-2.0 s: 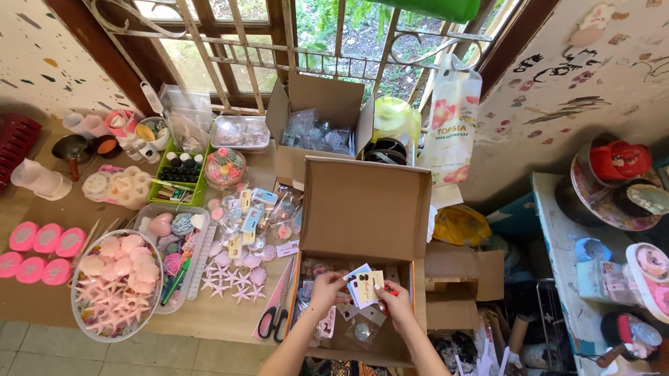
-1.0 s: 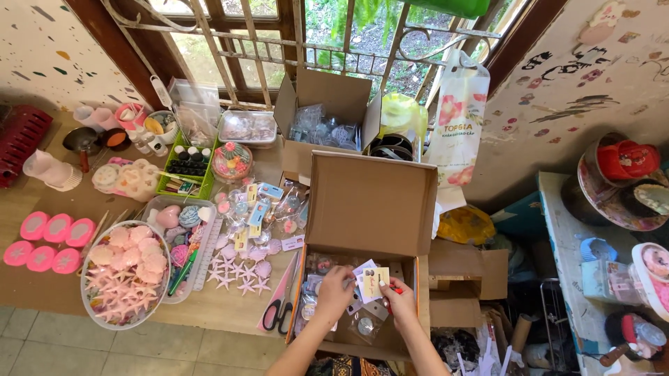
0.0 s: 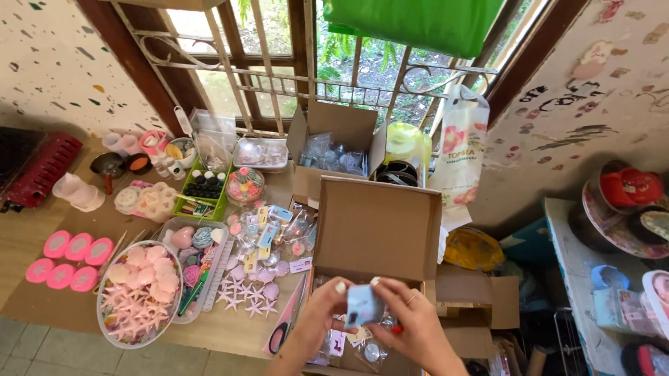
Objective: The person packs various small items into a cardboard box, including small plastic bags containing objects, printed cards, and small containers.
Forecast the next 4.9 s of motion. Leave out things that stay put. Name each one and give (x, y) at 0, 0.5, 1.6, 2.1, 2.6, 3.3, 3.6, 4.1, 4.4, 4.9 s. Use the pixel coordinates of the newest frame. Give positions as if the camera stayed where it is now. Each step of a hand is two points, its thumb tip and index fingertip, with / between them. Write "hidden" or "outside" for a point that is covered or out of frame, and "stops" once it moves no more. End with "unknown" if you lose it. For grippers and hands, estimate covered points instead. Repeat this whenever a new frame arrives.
small red stapler: (396, 329) (422, 325) (435, 336) (439, 337) (441, 340) (432, 332) (436, 331) (395, 337) (379, 339) (429, 329)
light blue printed header card: (362, 304) (379, 284) (389, 316) (390, 316) (395, 318) (404, 306) (409, 308) (374, 331) (366, 337) (400, 298)
clear bag with round blue item: hidden hidden hidden hidden hidden hidden hidden hidden (329, 308) (357, 298)
left hand: (343, 281)/(355, 289) (362, 280)/(365, 280) (384, 321)/(383, 303) (382, 318)/(383, 306) (381, 318)/(382, 305) (403, 307)/(401, 304) (407, 307)/(407, 301) (354, 293)/(352, 281) (317, 302)/(318, 299) (349, 292)/(355, 291)
right hand: (373, 321)/(379, 279) (402, 308)/(408, 284) (400, 333)/(403, 312) (406, 327)/(408, 319) (408, 321)/(414, 316) (417, 312)/(418, 302) (422, 317)/(420, 309) (385, 337)/(382, 332) (378, 341)/(377, 337) (407, 306)/(400, 301)

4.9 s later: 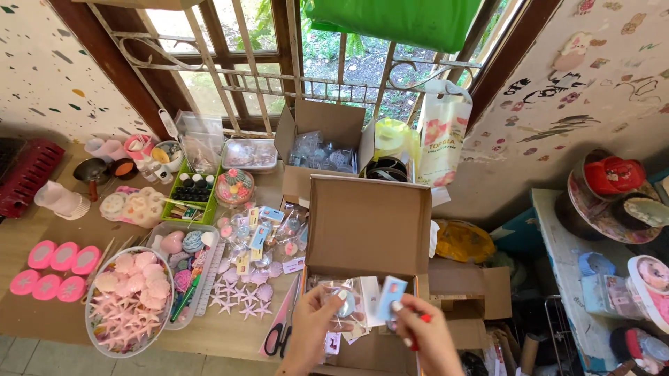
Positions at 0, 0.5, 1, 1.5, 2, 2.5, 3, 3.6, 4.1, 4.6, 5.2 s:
small red stapler: (420, 329) (429, 328) (425, 327) (416, 319) (415, 316) (427, 301) (427, 300) (424, 297) (414, 299) (410, 313) (399, 305)
light blue printed header card: (391, 299) (397, 301) (392, 301) (379, 300) (379, 301) (403, 285) (408, 285) (414, 295) (408, 301) (417, 308) (404, 298)
clear bag with round blue item: (348, 301) (354, 299) (350, 299) (346, 300) (348, 298) (370, 275) (374, 275) (379, 279) (378, 286) (388, 297) (384, 291)
left hand: (340, 295)/(346, 294) (344, 292)/(350, 287) (343, 292)/(348, 287) (343, 294)/(348, 287) (346, 291)/(352, 285) (324, 269)/(365, 257) (385, 295)/(371, 259) (386, 293)/(378, 258) (382, 303)/(377, 266) (384, 313)/(386, 280) (379, 306)/(380, 277)
right hand: (398, 307)/(392, 302) (405, 305)/(401, 311) (401, 304)/(397, 309) (390, 302)/(388, 308) (387, 301)/(386, 306) (402, 285)/(400, 287) (405, 284)/(406, 287) (423, 304)/(420, 281) (418, 301)/(404, 288) (404, 317)/(396, 295) (398, 308)/(393, 297)

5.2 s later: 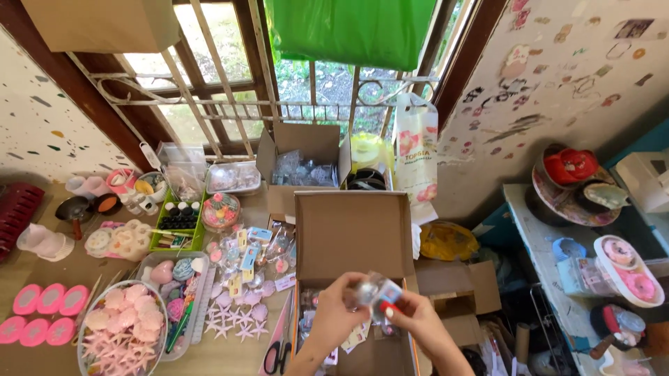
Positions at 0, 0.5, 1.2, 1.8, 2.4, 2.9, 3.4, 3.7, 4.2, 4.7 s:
small red stapler: (388, 308) (380, 340) (357, 303) (350, 304) (367, 295) (371, 298) (360, 307) (352, 313) (374, 289) (389, 318)
light blue printed header card: (386, 297) (370, 351) (378, 358) stops
clear bag with round blue item: (366, 292) (355, 346) (359, 359) stops
left hand: (367, 310)/(365, 282) (333, 330)/(319, 321) (311, 303)/(313, 294) (314, 305)/(316, 296) (314, 308)/(318, 298) (330, 328)/(330, 323) (329, 331)/(329, 326) (319, 334)/(319, 328) (318, 326)/(318, 321) (355, 300)/(356, 300)
right hand: (386, 311)/(381, 301) (370, 352)/(367, 342) (360, 305)/(355, 296) (353, 305)/(349, 298) (360, 299)/(364, 291) (359, 303)/(363, 295) (354, 314)/(353, 310) (354, 317)/(346, 302) (365, 290)/(368, 285) (371, 305)/(379, 283)

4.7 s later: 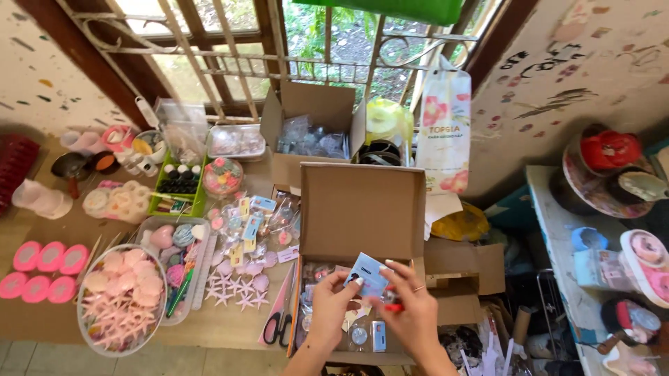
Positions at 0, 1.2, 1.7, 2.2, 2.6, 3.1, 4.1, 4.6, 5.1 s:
small red stapler: (393, 307) (441, 341) (452, 319) (460, 298) (485, 313) (495, 332) (483, 330) (477, 303) (453, 302)
light blue printed header card: (369, 275) (396, 287) (405, 279) (409, 268) (416, 278) (418, 294) (414, 304) (419, 276) (425, 293)
left hand: (358, 281)/(359, 281) (383, 297)/(378, 296) (398, 292)/(387, 288) (416, 282)/(413, 250) (413, 284)/(412, 267) (413, 296)/(413, 283) (399, 287)/(404, 288) (409, 264)/(411, 263) (392, 263)/(397, 282)
right hand: (375, 291)/(386, 269) (412, 316)/(436, 326) (415, 304)/(442, 310) (420, 286)/(449, 291) (431, 291)/(469, 301) (436, 303)/(475, 318) (430, 307)/(463, 321) (433, 287)/(458, 302) (436, 295)/(444, 296)

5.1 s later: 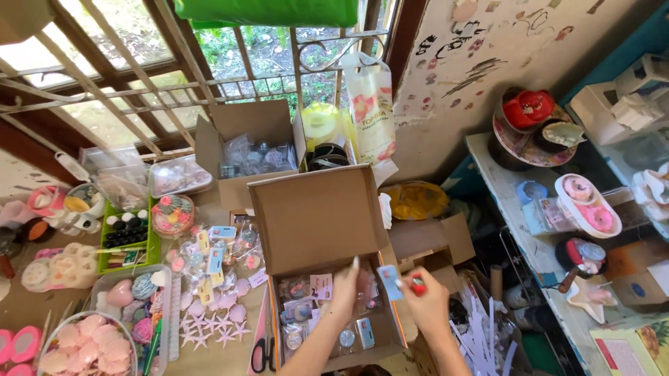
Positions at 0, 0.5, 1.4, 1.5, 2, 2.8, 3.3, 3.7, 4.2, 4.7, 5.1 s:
small red stapler: (417, 285) (449, 346) (422, 289) (419, 284) (396, 275) (392, 280) (394, 281) (384, 280) (399, 268) (375, 277) (377, 278)
light blue printed header card: (390, 283) (418, 333) (383, 283) (379, 281) (354, 276) (351, 274) (352, 275) (342, 276) (359, 267) (334, 277) (336, 279)
clear bag with pink and blue item: (370, 300) (364, 294) (338, 274) (333, 274) (316, 279) (315, 274) (309, 279) (304, 281) (290, 281) (298, 284) (300, 283)
left hand: (357, 262)/(366, 278) (358, 290)/(362, 292) (349, 293)/(344, 292) (346, 294)/(341, 290) (337, 299)/(334, 293) (327, 294)/(328, 286) (327, 288)/(318, 277) (324, 289)/(315, 280) (305, 286)/(297, 284) (317, 290)/(308, 287) (317, 291)/(309, 282)
right hand: (401, 282)/(408, 281) (426, 337)/(441, 344) (398, 288)/(410, 288) (393, 284)/(405, 285) (368, 279)/(382, 278) (361, 279)/(378, 279) (363, 278)/(379, 278) (354, 280)/(372, 279) (376, 269)/(388, 269) (345, 281)/(362, 279) (348, 281)/(365, 280)

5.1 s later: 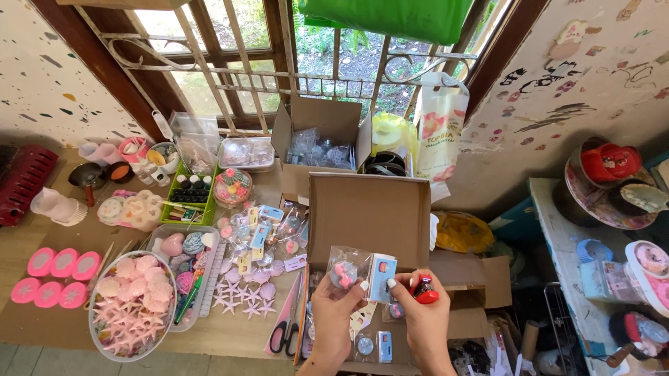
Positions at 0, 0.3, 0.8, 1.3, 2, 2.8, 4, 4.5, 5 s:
small red stapler: (424, 289) (429, 292) (420, 302) (402, 301) (399, 302) (420, 282) hidden hidden (367, 296)
light blue printed header card: (383, 279) (387, 280) (381, 279) (390, 286) (396, 291) (392, 280) hidden (383, 353) (383, 353)
clear bag with pink and blue item: (347, 273) (350, 274) (345, 270) (356, 274) (362, 282) (359, 274) (372, 346) stops
left hand: (362, 286)/(355, 274) (368, 289)/(360, 275) (367, 295)/(358, 277) (371, 302)/(361, 281) (372, 308)/(363, 285) (381, 299)/(375, 292) (299, 309)/(299, 302) (285, 327)/(285, 319) (320, 315)/(323, 311)
right hand: (394, 285)/(411, 288) (397, 284)/(415, 289) (418, 293)/(418, 283) (392, 311)/(388, 283) (384, 309)/(383, 293) (404, 268)/(403, 269) (374, 318)/(374, 312) (351, 303)/(355, 279) (352, 302)/(367, 282)

